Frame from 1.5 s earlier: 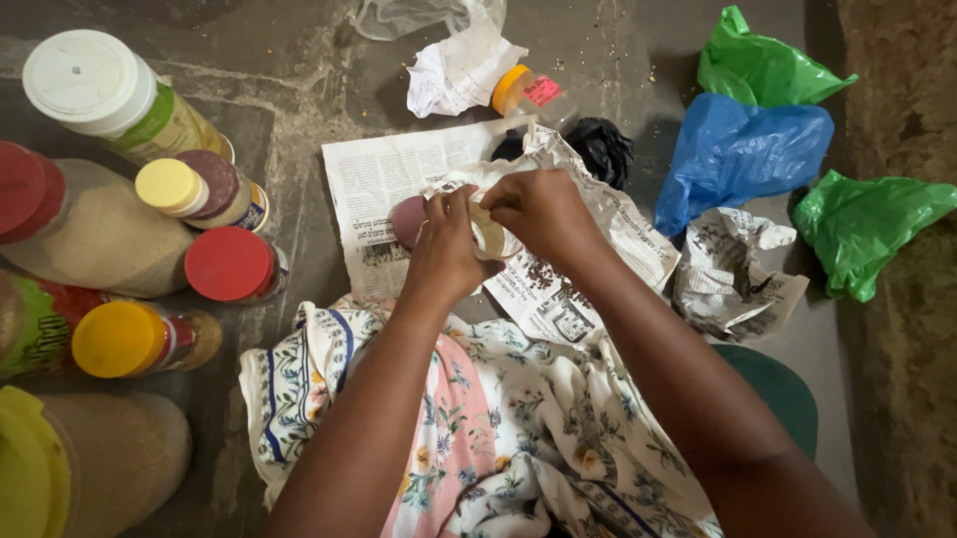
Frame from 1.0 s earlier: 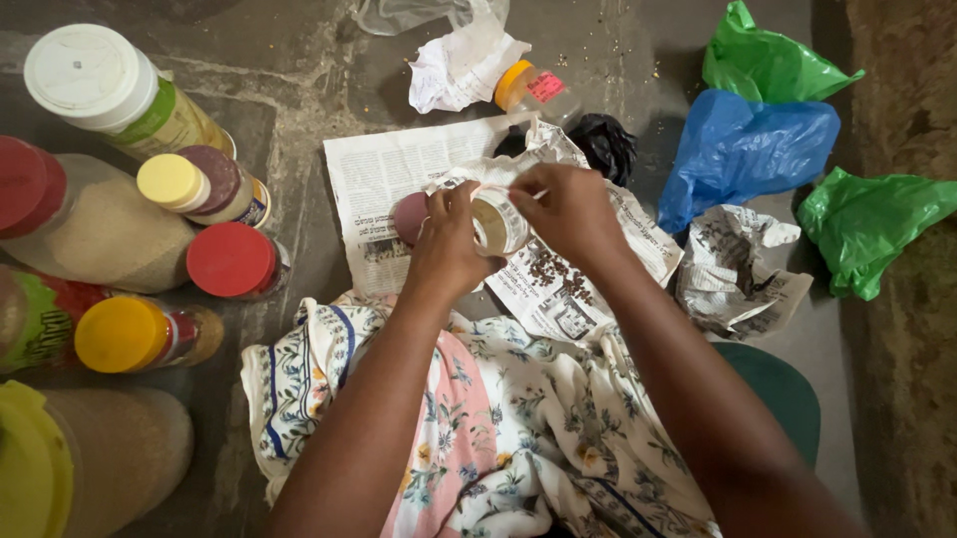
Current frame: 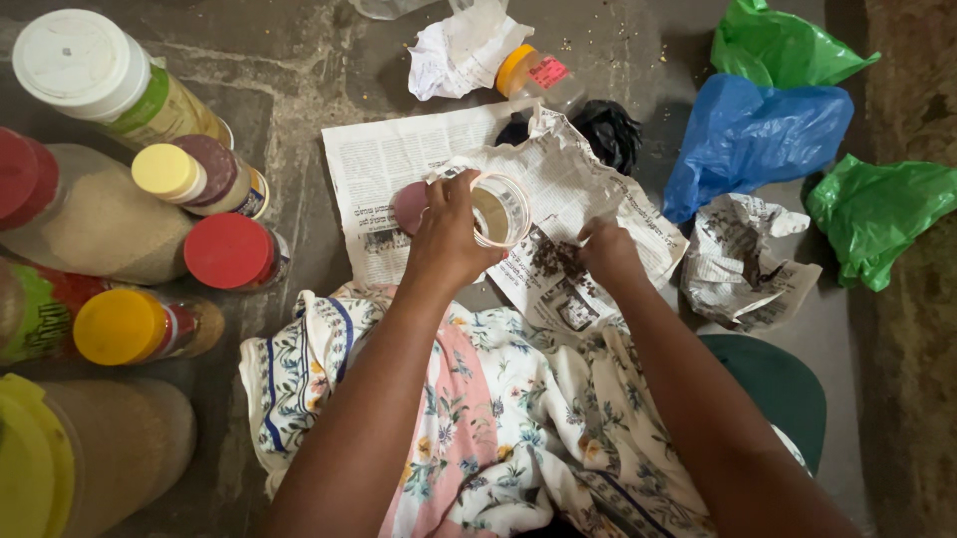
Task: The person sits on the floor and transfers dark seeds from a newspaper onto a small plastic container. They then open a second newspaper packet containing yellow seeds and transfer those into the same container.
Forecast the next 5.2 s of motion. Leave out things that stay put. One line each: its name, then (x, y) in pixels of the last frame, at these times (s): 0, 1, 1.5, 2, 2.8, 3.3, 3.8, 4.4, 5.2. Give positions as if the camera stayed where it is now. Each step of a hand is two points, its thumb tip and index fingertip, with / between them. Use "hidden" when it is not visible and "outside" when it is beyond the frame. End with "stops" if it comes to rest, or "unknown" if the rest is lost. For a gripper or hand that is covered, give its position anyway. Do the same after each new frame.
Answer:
clear plastic jar: (495, 212) (498, 213) (497, 212) (498, 212) (496, 212) (496, 213) (498, 222) (495, 219) (404, 112)
crumpled newspaper sheet: (571, 221) (571, 221) (571, 221) (571, 221) (571, 221) (571, 221) (571, 221) (571, 221) (547, 243)
pile of dark seeds: (565, 260) (565, 260) (565, 260) (565, 260) (565, 260) (565, 260) (565, 260) (565, 260) (551, 280)
left hand: (502, 257)/(474, 172) (504, 259)/(476, 171) (506, 257)/(476, 169) (506, 257)/(476, 171) (504, 257)/(476, 171) (504, 257)/(475, 173) (505, 259)/(475, 174) (503, 257)/(473, 171) (443, 129)/(360, 88)
right hand: (582, 252)/(584, 242) (534, 265)/(533, 253) (549, 268)/(554, 240) (561, 277)/(552, 264) (561, 269)/(557, 265) (588, 239)/(588, 232) (501, 206)/(490, 187) (508, 196)/(501, 184) (632, 305)/(652, 305)

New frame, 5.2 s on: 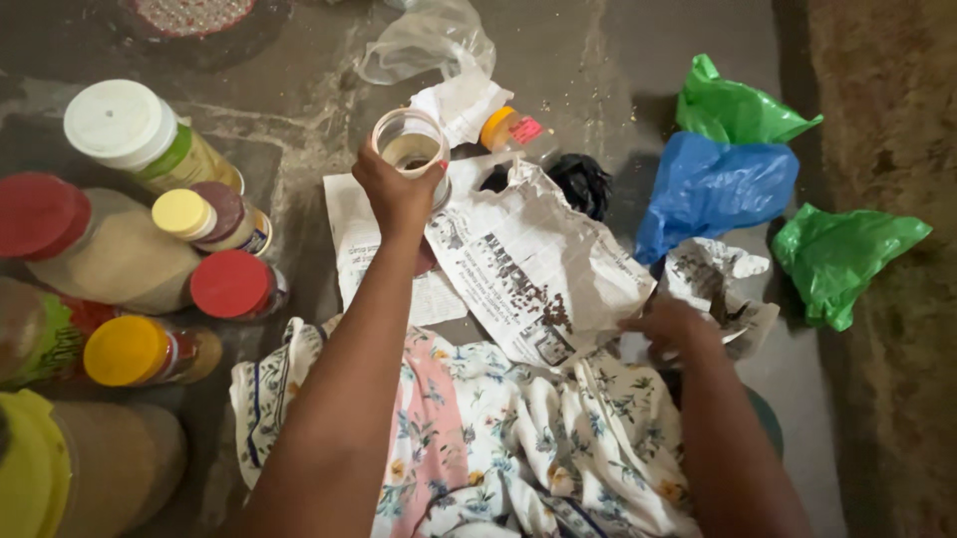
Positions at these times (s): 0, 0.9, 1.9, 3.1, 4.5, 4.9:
crumpled newspaper sheet: (538, 266) (543, 259) (569, 247) (566, 237) (522, 246) (522, 242)
pile of dark seeds: (547, 306) (542, 284) (563, 270) (572, 268) (546, 270) (536, 263)
left hand: (443, 166)/(371, 132) (452, 175)/(370, 135) (451, 240)/(445, 230) (453, 245)/(457, 210) (440, 242)/(475, 226) (440, 235)/(474, 222)
right hand: (624, 328)/(645, 329) (621, 291)/(627, 288) (639, 304)/(635, 300) (655, 312)/(646, 308) (653, 225)/(642, 215) (642, 241)/(633, 219)

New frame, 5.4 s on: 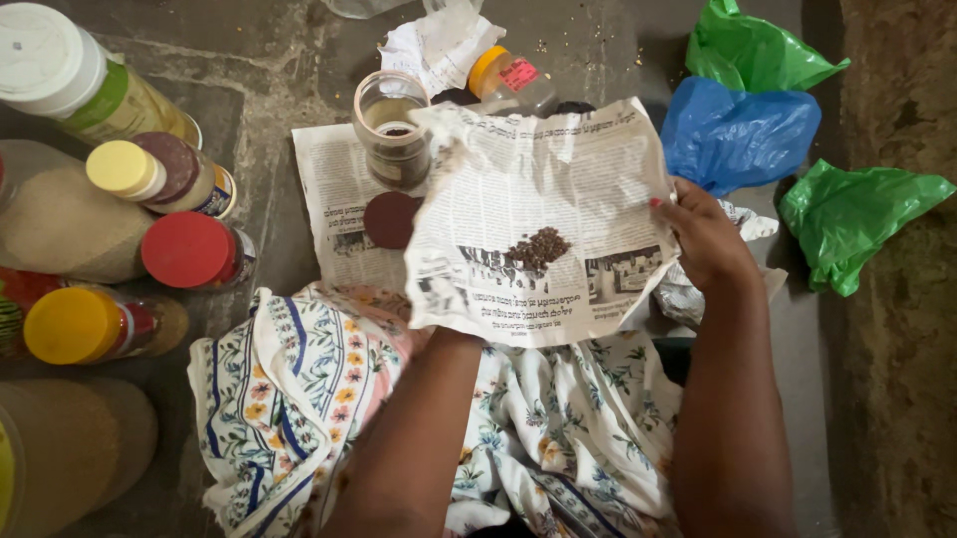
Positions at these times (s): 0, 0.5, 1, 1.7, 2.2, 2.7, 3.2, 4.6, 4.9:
clear plastic jar: (393, 129) (393, 129) (393, 129) (393, 129) (393, 129) (393, 129) (393, 129) (418, 135) (421, 137)
crumpled newspaper sheet: (535, 224) (515, 208) (544, 201) (593, 204) (567, 151) (591, 172) (540, 200) (457, 213) (457, 213)
pile of dark seeds: (540, 248) (536, 229) hidden hidden hidden (705, 213) (679, 209) (398, 132) (399, 137)
left hand: (432, 204)/(468, 191) (426, 191)/(458, 182) (494, 189)/(503, 188) (597, 245)/(576, 179) (571, 214)/(583, 152) (541, 190)/(521, 151) (477, 205)/(420, 183) (381, 143)/(346, 104) (384, 148)/(350, 112)
right hand: (652, 204)/(640, 187) (655, 156)/(633, 151) (567, 189)/(558, 184) (592, 214)/(571, 195) (578, 214)/(563, 193) (736, 203)/(743, 180) (710, 207)/(710, 178) (426, 35)/(410, 29) (487, 83)/(496, 47)

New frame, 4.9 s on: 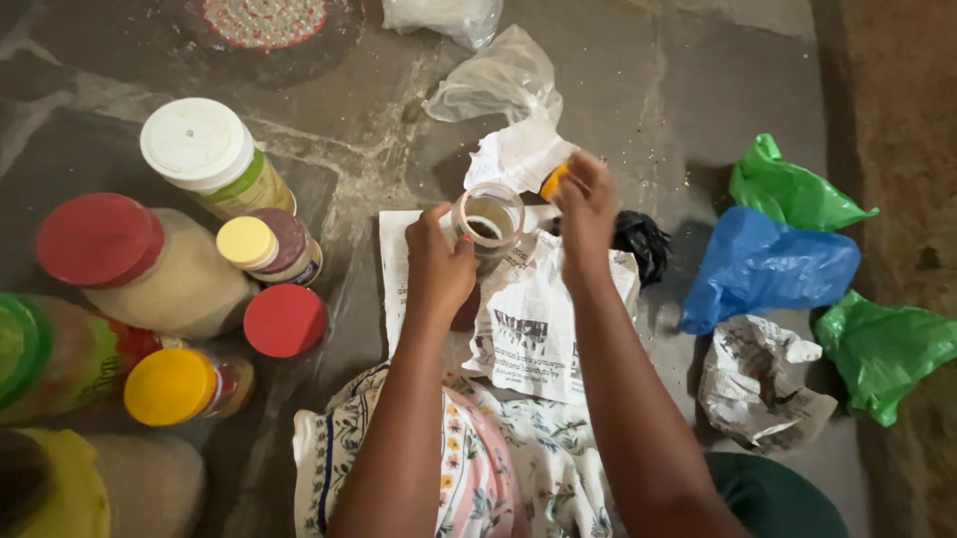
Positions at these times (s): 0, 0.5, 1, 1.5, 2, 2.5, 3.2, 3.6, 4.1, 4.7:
clear plastic jar: (487, 224) (486, 217) (486, 213) (482, 214) (480, 210) (481, 213) (482, 208) (478, 208) (460, 216) (466, 224)
maroon jar lid: (467, 308) (467, 308) (467, 308) (467, 308) (467, 308) (467, 308) (461, 303) (557, 245) (464, 188) (471, 206)
crumpled newspaper sheet: (546, 317) (546, 317) (546, 312) (557, 322) (626, 279) (711, 165) (699, 163) stops
left hand: (469, 237)/(443, 204) (481, 246)/(458, 199) (484, 247)/(456, 203) (485, 248)/(455, 204) (486, 251)/(454, 200) (486, 247)/(437, 194) (476, 225)/(410, 188) (473, 225)/(406, 192) (434, 196)/(376, 191) (442, 206)/(390, 193)
right hand: (565, 190)/(575, 162) (598, 320)/(635, 297) (592, 323)/(626, 311) (606, 336)/(658, 320) (727, 290)/(712, 295) (736, 236)/(734, 237) (446, 317)/(467, 275) (526, 264)/(577, 229) (449, 222)/(475, 152) (450, 230)/(475, 174)

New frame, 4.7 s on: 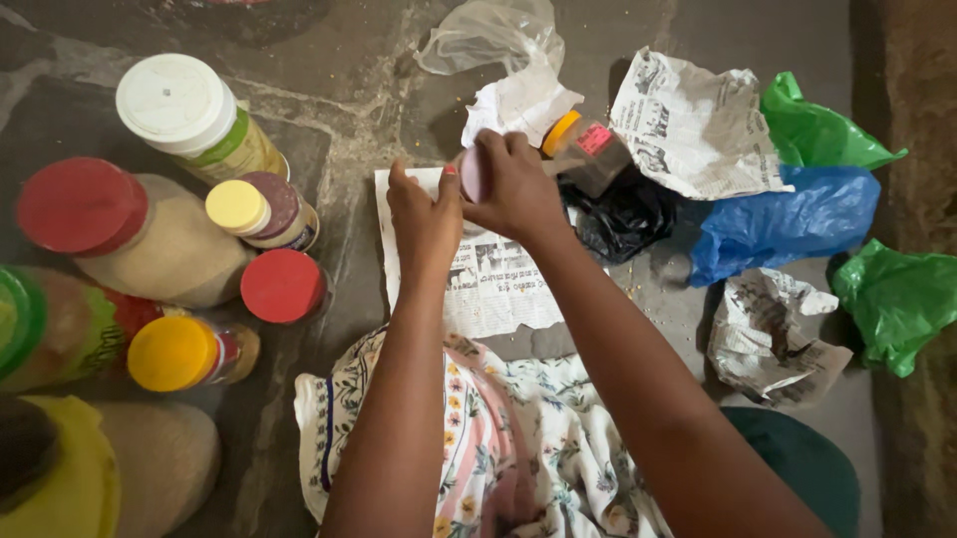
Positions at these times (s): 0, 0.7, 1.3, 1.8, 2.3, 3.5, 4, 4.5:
clear plastic jar: (476, 191) (566, 268) (613, 360) stops
maroon jar lid: (480, 172) (593, 248) (652, 438) outside (745, 410) (731, 127) (764, 111) (694, 57)
small newspaper packet: hidden outside outside outside outside outside outside (747, 157)
left hand: (451, 172)/(395, 159) (496, 204)/(459, 179) (640, 347)/(636, 316) (685, 464)/(672, 394) (660, 335)/(648, 289) (645, 152)/(632, 121) (671, 140)/(652, 112) (575, 81)/(548, 44)
right hand: (459, 197)/(484, 137) (546, 274)/(590, 196) (604, 441)/(651, 320) outside/(787, 461) (836, 373)/(880, 298) outside outside (669, 179)/(724, 145)

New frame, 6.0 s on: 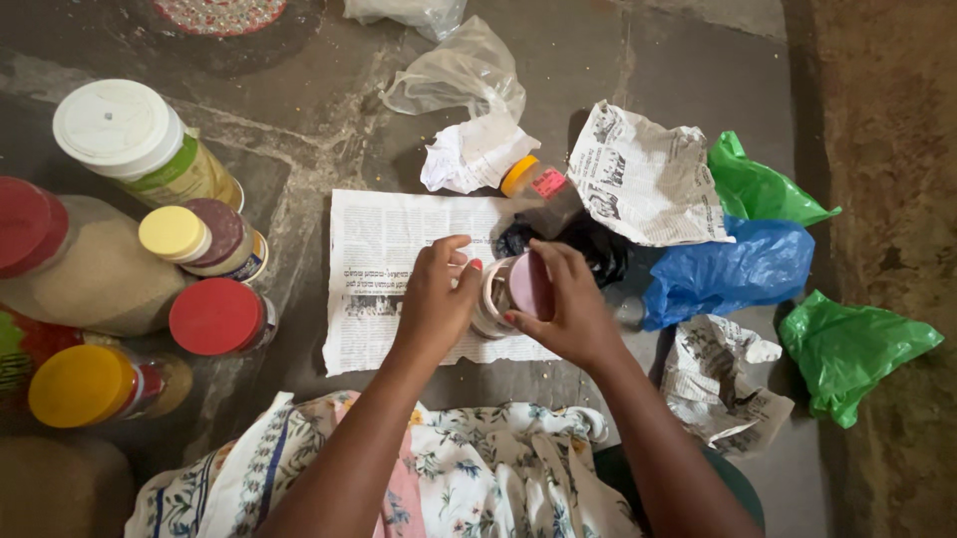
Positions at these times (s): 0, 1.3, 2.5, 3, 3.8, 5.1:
clear plastic jar: (499, 299) (534, 272) (508, 263) (493, 258) (500, 281) (279, 161)
maroon jar lid: (531, 285) (626, 273) (591, 271) (574, 272) (527, 282) (267, 131)
left hand: (476, 266)/(464, 241) (468, 243)/(464, 237) (455, 234)/(447, 213) (448, 238)/(429, 204) (301, 209)/(249, 179) (293, 215)/(278, 189)
right hand: (506, 316)/(535, 238) (602, 285)/(615, 221) (625, 286)/(570, 261) (574, 319)/(580, 246) (508, 317)/(534, 232) (500, 242)/(501, 227)

